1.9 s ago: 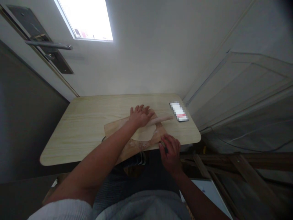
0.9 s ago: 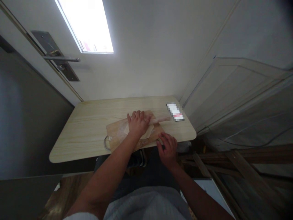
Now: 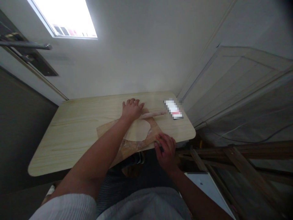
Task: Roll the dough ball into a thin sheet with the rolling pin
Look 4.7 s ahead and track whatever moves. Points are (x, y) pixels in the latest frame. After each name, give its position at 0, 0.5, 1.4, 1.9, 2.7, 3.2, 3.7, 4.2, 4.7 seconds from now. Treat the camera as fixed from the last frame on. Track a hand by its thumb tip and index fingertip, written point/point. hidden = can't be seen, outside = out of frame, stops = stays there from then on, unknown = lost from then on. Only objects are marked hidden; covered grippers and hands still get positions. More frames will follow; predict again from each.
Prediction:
wooden rolling pin: (147, 116) (151, 123) (148, 115) (151, 122) (151, 122) (147, 115) (153, 126) (152, 121) (149, 116)
left hand: (143, 106)/(142, 103) (148, 120)/(144, 112) (143, 107)/(142, 102) (149, 122)/(145, 113) (149, 121)/(144, 112) (146, 107)/(142, 102) (153, 130)/(146, 118) (151, 120)/(144, 110) (148, 112)/(146, 105)

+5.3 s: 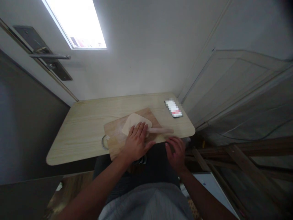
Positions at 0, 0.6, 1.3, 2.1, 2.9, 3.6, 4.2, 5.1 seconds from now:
wooden rolling pin: (153, 130) (153, 128) (137, 117) (132, 116) (132, 117) (136, 116) (136, 118) (136, 115)
left hand: (154, 143)/(149, 126) (149, 131)/(148, 124) (139, 121)/(132, 119) (133, 117)/(129, 112) (135, 118)/(131, 117) (136, 115)/(130, 112) (135, 120)/(134, 120) (132, 112)/(129, 109)
right hand: (168, 145)/(167, 141) (173, 143)/(174, 139) (156, 130)/(156, 127) (151, 126)/(156, 116) (151, 127)/(157, 118) (151, 129)/(155, 121) stops

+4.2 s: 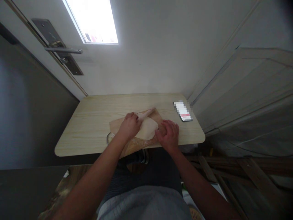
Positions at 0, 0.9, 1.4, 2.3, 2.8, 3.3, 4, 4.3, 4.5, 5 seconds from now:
wooden rolling pin: (141, 117) (142, 115) (142, 115) (148, 119) (155, 131) (151, 126) (156, 123) (164, 123) (163, 124) (165, 122)
left hand: (140, 120)/(139, 119) (138, 112)/(135, 108) (140, 111)/(139, 108) (150, 119)/(147, 111) (157, 144)/(155, 128) (152, 133)/(152, 120) (137, 123)/(132, 113) (139, 120)/(132, 119) (140, 120)/(135, 120) (145, 122)/(146, 120)
right hand: (156, 130)/(161, 124) (156, 130)/(161, 124) (156, 130)/(161, 124) (155, 131)/(158, 124) (176, 127)/(175, 123) (163, 126)/(165, 121) (161, 129)/(164, 128) (166, 130)/(166, 132) stops

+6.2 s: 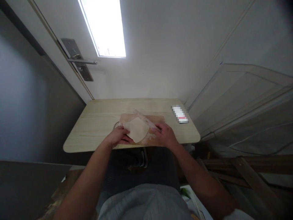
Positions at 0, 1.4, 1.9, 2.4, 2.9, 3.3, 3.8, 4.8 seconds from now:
wooden rolling pin: (148, 122) (147, 125) (149, 125) (153, 123) (153, 126) (154, 132) (154, 125) (157, 136)
left hand: (131, 133)/(131, 130) (147, 120)/(144, 117) (145, 117)/(143, 114) (145, 113)/(145, 109) (147, 119)/(146, 115) (146, 134)/(143, 122) (148, 118)/(144, 112) (134, 135)/(126, 126)
right hand: (152, 129)/(153, 127) (153, 129)/(154, 124) (155, 128)/(154, 123) (153, 139)/(154, 130) (152, 138)/(153, 136) (156, 144)/(156, 146) (159, 143)/(159, 145) (156, 139)/(157, 135)

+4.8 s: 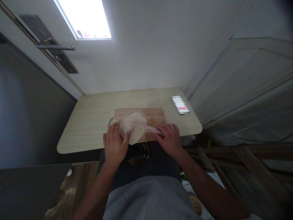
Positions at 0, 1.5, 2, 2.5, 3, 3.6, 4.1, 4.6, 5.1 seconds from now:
wooden rolling pin: (155, 131) (156, 122) (144, 121) (143, 120) (146, 123) (147, 122) (147, 124) (149, 123) (149, 122)
flattened dough: (133, 127) (136, 121) (137, 121) (136, 121) (137, 123) (137, 122) (134, 122) (138, 122) (137, 122)
wooden cutting board with metal handle: (140, 125) (140, 125) (140, 125) (140, 125) (138, 126) (138, 124) (133, 125) (138, 126) (138, 125)
left hand: (130, 132)/(121, 123) (136, 112)/(137, 111) (127, 111)/(129, 106) (141, 110)/(139, 108) (141, 117)/(138, 110) (141, 115)/(139, 108) (150, 127)/(145, 119) (146, 126)/(144, 118) (143, 128)/(141, 120)
right hand: (154, 134)/(156, 130) (160, 130)/(163, 126) (151, 128)/(152, 124) (147, 124)/(149, 119) (150, 124)/(154, 116) (150, 120)/(152, 112) (152, 114)/(154, 108) (161, 133)/(168, 122) (156, 131)/(158, 129)

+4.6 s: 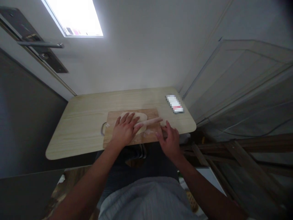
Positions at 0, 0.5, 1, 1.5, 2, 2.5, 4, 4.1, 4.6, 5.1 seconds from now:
wooden rolling pin: (145, 123) (144, 122) (142, 121) (144, 126) (142, 117) (136, 112) (140, 114) (138, 113) (143, 119) (153, 124)
flattened dough: (133, 123) (132, 122) (132, 123) (132, 122) (133, 125) (133, 124) (131, 125) (131, 126) (126, 124) (130, 129)
wooden cutting board with metal handle: (133, 126) (133, 126) (134, 127) (134, 127) (134, 127) (134, 127) (128, 128) stops
left hand: (141, 126)/(140, 118) (138, 129)/(136, 121) (135, 125)/(132, 118) (139, 132)/(133, 121) (130, 116)/(126, 109) (123, 109)/(118, 105) (132, 116)/(130, 109) (130, 112)/(128, 105) (143, 128)/(139, 116) (141, 127)/(144, 120)
right hand: (157, 133)/(164, 122) (151, 130)/(153, 129) (152, 132)/(153, 130) (157, 128)/(160, 126) (150, 128)/(152, 127) (149, 124)/(150, 125) (147, 120)/(152, 114) (147, 119)/(151, 113) (153, 116)/(153, 113) (164, 125)/(167, 115)

